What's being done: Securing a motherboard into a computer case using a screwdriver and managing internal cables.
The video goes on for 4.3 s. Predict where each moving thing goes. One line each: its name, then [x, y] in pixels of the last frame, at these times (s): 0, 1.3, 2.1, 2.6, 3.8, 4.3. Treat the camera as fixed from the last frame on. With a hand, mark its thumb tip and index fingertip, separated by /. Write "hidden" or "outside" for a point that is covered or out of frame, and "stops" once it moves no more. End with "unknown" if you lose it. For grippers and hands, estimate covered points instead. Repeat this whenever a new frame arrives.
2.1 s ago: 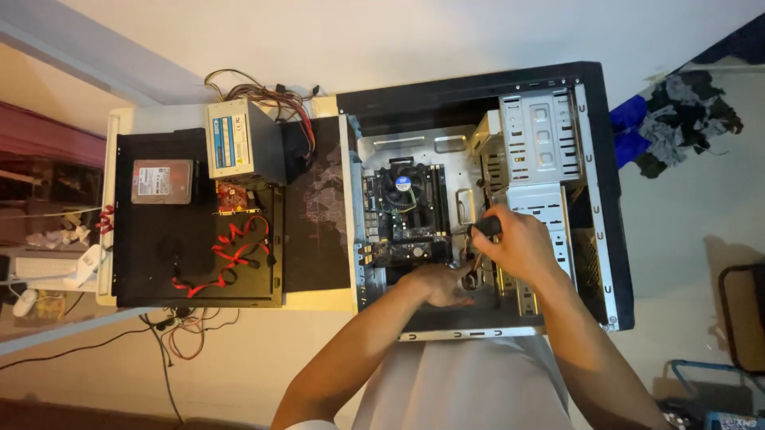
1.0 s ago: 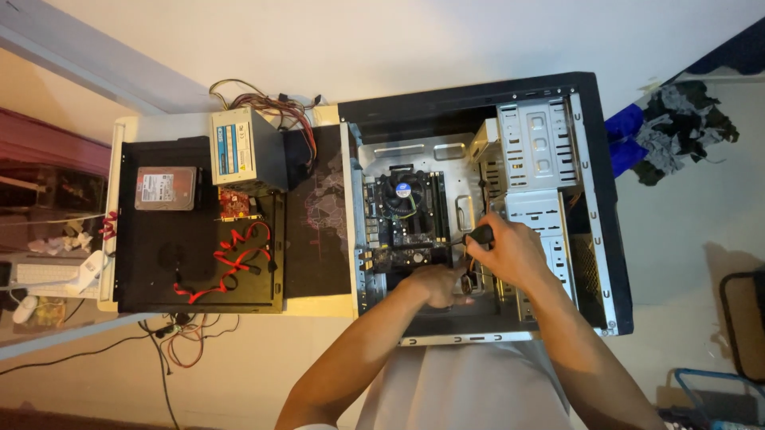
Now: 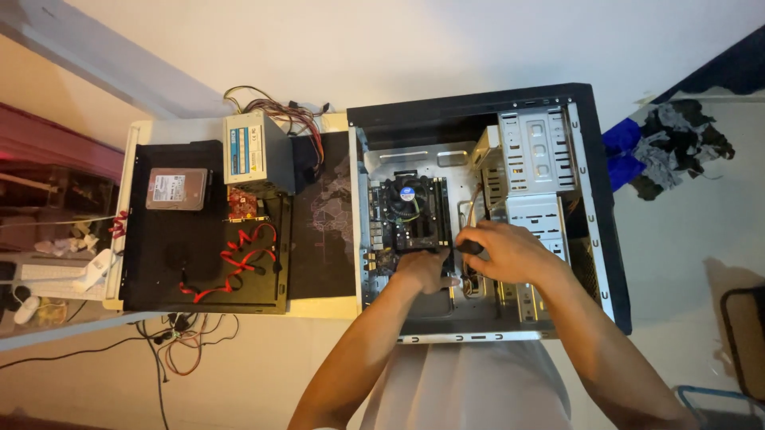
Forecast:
black-handled screwdriver: [467, 247] [474, 231] [478, 232] [457, 240] stops
right hand: [468, 258]/[458, 246] [460, 238]/[475, 231] [466, 234]/[480, 231] [456, 242]/[463, 219] [457, 242]/[457, 222] [454, 245]/[463, 227]

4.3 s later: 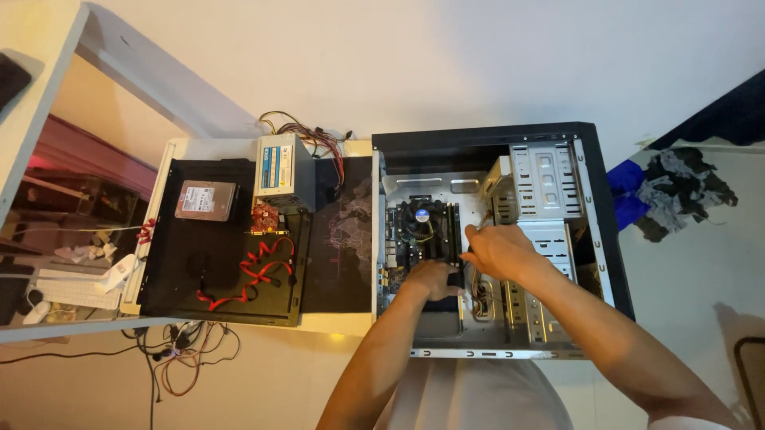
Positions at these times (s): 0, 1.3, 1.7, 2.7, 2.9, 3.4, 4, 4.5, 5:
left hand: [463, 292]/[456, 272] [461, 295]/[453, 257] stops

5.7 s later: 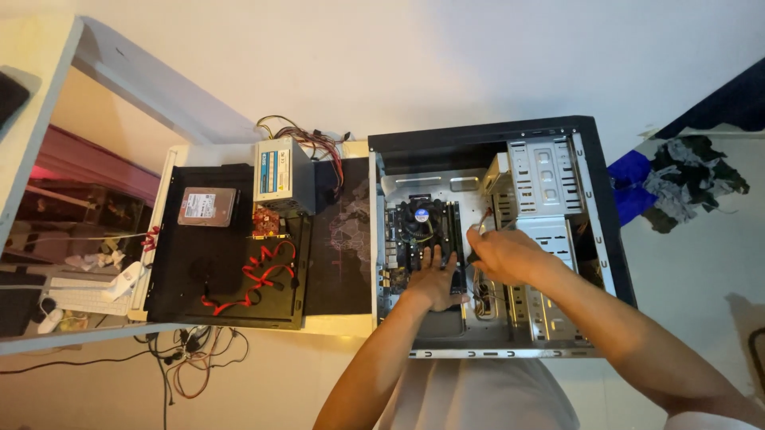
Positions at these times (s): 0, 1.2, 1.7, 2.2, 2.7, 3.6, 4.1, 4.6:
left hand: [467, 301]/[453, 257] [466, 302]/[454, 256] [467, 300]/[454, 256] [466, 300]/[453, 256] [464, 304]/[453, 256] [450, 283]/[447, 288] stops

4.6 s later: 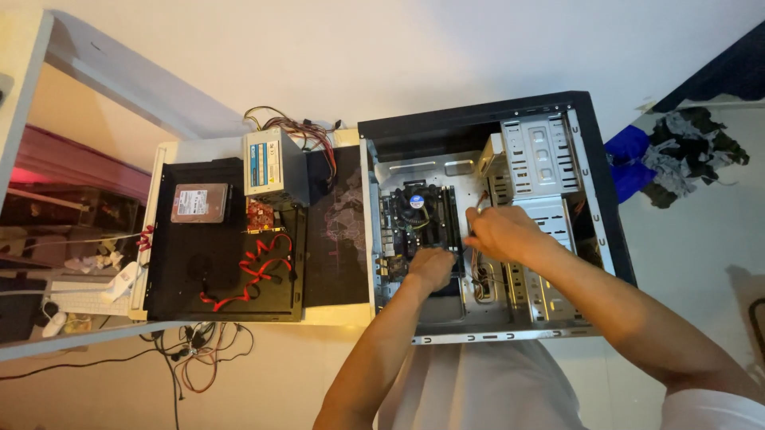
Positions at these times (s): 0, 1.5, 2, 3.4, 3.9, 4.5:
left hand: [443, 269]/[442, 276] [450, 260]/[440, 233] [451, 264]/[439, 239] [451, 255]/[455, 234] [442, 259]/[447, 244] [458, 249]/[451, 226]

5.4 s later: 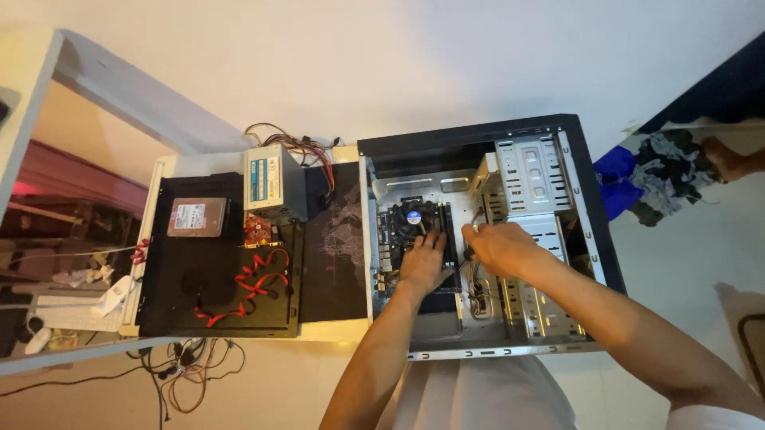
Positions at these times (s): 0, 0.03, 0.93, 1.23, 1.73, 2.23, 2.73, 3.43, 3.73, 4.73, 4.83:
left hand: [449, 275]/[444, 235] [450, 274]/[444, 235] [451, 270]/[445, 239] [453, 272]/[447, 240] [455, 273]/[447, 230] [454, 271]/[449, 236] [456, 278]/[454, 238] [457, 282]/[455, 249] [453, 281]/[455, 251] [449, 277]/[454, 238] [450, 280]/[454, 238]
right hand: [476, 261]/[473, 241] [477, 262]/[472, 242] [469, 264]/[472, 248] [468, 263]/[471, 248] [466, 261]/[468, 248] [468, 265]/[471, 251] [473, 261]/[477, 243] [472, 265]/[475, 247] [469, 269]/[479, 259] stops

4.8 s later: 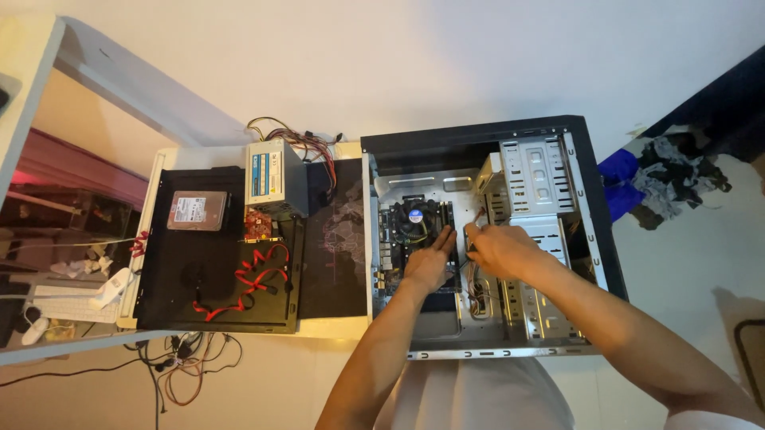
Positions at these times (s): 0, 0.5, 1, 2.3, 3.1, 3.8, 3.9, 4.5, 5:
left hand: [449, 279]/[455, 236] [448, 280]/[455, 238] [449, 281]/[454, 244] [451, 282]/[457, 245] [451, 281]/[457, 241] [464, 279]/[459, 244] [469, 271]/[460, 249] [473, 266]/[460, 266] [464, 271]/[459, 268]
right hand: [468, 260]/[483, 253] [470, 265]/[475, 248] [472, 259]/[476, 242] [471, 259]/[469, 241] [474, 262]/[477, 254] stops

